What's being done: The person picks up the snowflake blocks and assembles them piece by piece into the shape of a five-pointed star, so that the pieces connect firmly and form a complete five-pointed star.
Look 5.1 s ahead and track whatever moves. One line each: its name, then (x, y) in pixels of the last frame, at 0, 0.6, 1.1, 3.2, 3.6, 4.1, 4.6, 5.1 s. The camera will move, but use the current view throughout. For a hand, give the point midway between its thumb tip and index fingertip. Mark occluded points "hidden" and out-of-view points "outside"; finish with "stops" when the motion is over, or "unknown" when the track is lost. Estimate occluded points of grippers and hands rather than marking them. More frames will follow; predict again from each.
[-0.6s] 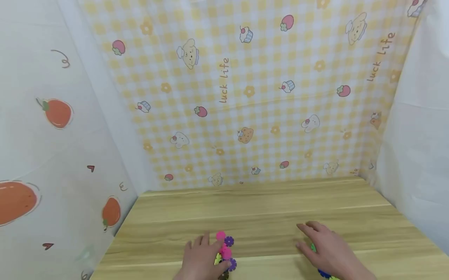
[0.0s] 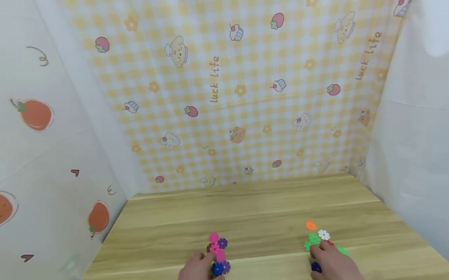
blue snowflake block: (217, 268) (215, 271) (215, 271) (253, 270) (248, 271) (235, 265) (231, 264) (235, 269)
blue snowflake block: (316, 267) (317, 267) (316, 267) (262, 275) (257, 276) (249, 266) stops
left hand: (218, 272) (217, 277) (217, 276) (253, 265) (252, 269) (239, 265) (237, 263) (242, 267)
right hand: (309, 271) (308, 267) (308, 264) outside outside (271, 270) (327, 275) (324, 279)

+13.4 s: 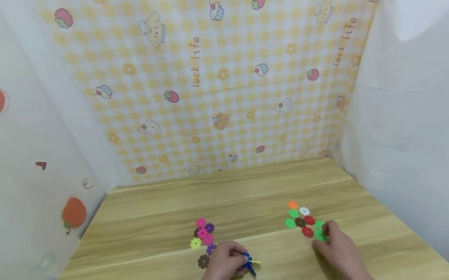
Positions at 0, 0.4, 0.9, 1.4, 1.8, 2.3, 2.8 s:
green snowflake block: (319, 235) (322, 233) (321, 232) (321, 233) (320, 232) (305, 238) (298, 240)
left hand: (245, 260) (246, 261) (249, 260) (248, 258) (233, 246) (203, 264) (202, 267)
right hand: (317, 238) (321, 231) (324, 231) (318, 236) (317, 234) (304, 233) (299, 237)

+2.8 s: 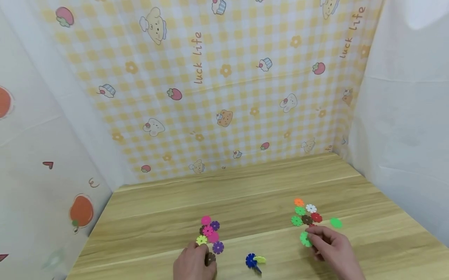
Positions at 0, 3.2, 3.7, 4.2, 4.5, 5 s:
green snowflake block: (306, 239) (244, 268) (226, 261) (229, 259) (232, 257) (228, 256)
brown snowflake block: (210, 257) (229, 275) (213, 265) (216, 264) stops
red snowflake block: (314, 227) (314, 227) (314, 227) (312, 225) (286, 277) (283, 278)
left hand: (208, 266) (235, 279) (220, 258) (223, 256) stops
right hand: (306, 235) (246, 267) (313, 223) (319, 224) (309, 228) (275, 275)

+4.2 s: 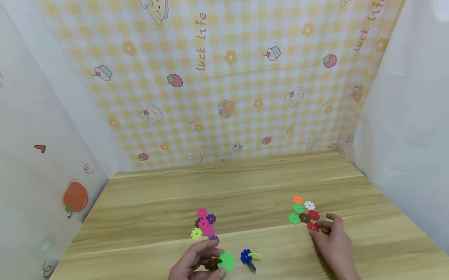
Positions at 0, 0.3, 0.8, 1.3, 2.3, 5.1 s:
brown snowflake block: (211, 263) (214, 262) (212, 262) (216, 262) (216, 266) (234, 272)
red snowflake block: (313, 226) outside outside outside outside (247, 277)
left hand: (219, 254) (224, 255) (221, 253) (225, 255) (225, 260) (234, 276)
right hand: (318, 224) (308, 228) (270, 274) (266, 277) outside (258, 263)

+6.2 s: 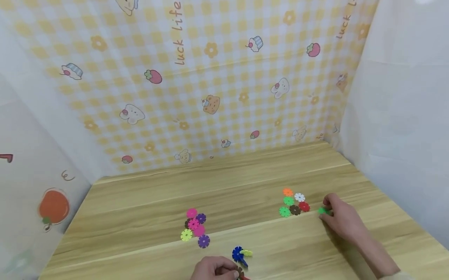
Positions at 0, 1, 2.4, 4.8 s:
green snowflake block: (323, 211) (322, 213) (309, 224) hidden
left hand: (236, 278) (212, 255) (200, 249) unknown
right hand: (321, 212) (322, 214) (307, 226) unknown

